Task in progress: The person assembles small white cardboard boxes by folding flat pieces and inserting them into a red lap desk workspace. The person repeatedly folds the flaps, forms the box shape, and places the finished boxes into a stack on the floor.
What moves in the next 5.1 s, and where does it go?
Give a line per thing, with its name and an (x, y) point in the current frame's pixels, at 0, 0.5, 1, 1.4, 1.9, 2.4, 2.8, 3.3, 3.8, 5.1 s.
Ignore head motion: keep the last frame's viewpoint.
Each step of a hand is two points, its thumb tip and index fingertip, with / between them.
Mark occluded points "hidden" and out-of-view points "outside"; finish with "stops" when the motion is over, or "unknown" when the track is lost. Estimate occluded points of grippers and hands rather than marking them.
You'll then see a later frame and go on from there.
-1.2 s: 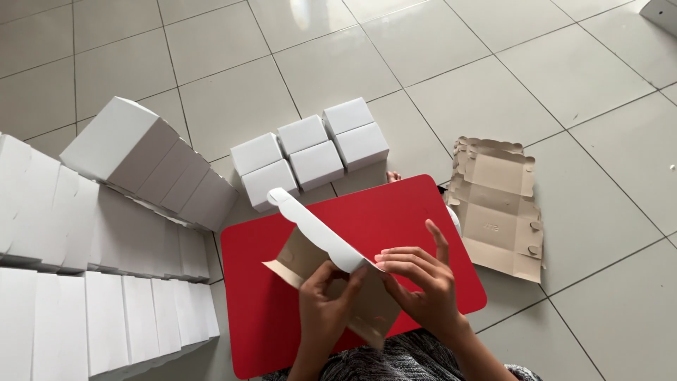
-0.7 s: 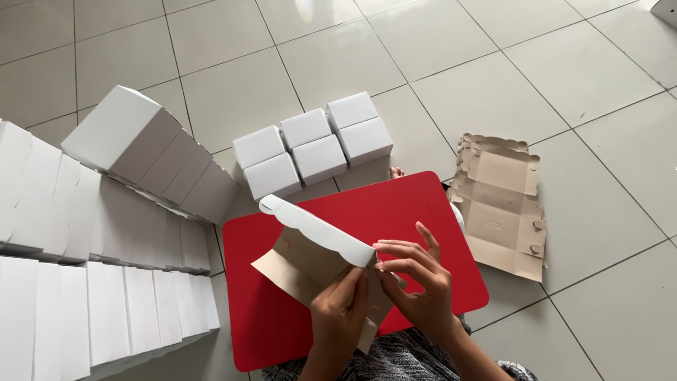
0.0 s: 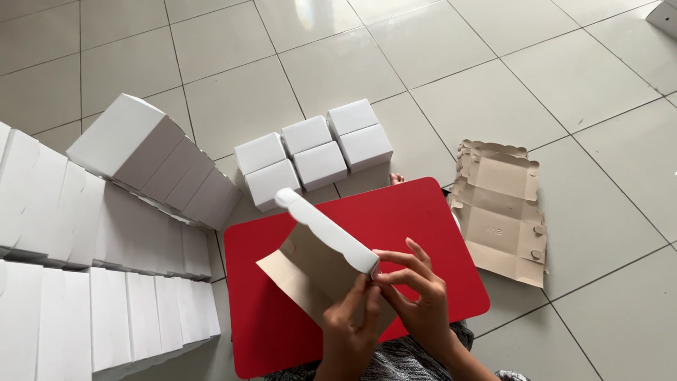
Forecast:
white and brown cardboard box blank: (319, 262) (349, 246) (361, 273) (354, 251) (350, 255) (356, 262) (364, 261) (356, 239) (349, 243) (327, 258)
left hand: (375, 295)/(372, 273) (364, 285)/(366, 289) (307, 305)/(306, 269) (381, 283)/(384, 258) (386, 298)/(384, 269) (390, 308)/(396, 274) (391, 320)/(405, 310) (365, 329)/(348, 271) (373, 299)/(377, 266) (368, 296)/(370, 291)
right hand: (375, 282)/(379, 283) (414, 256)/(421, 225) (411, 244)/(407, 238) (393, 276)/(398, 273) (395, 272)/(398, 275) (387, 282)/(389, 282) (394, 318)/(389, 315) (342, 319)/(334, 301) (435, 228)/(453, 209) (367, 300)/(365, 258)

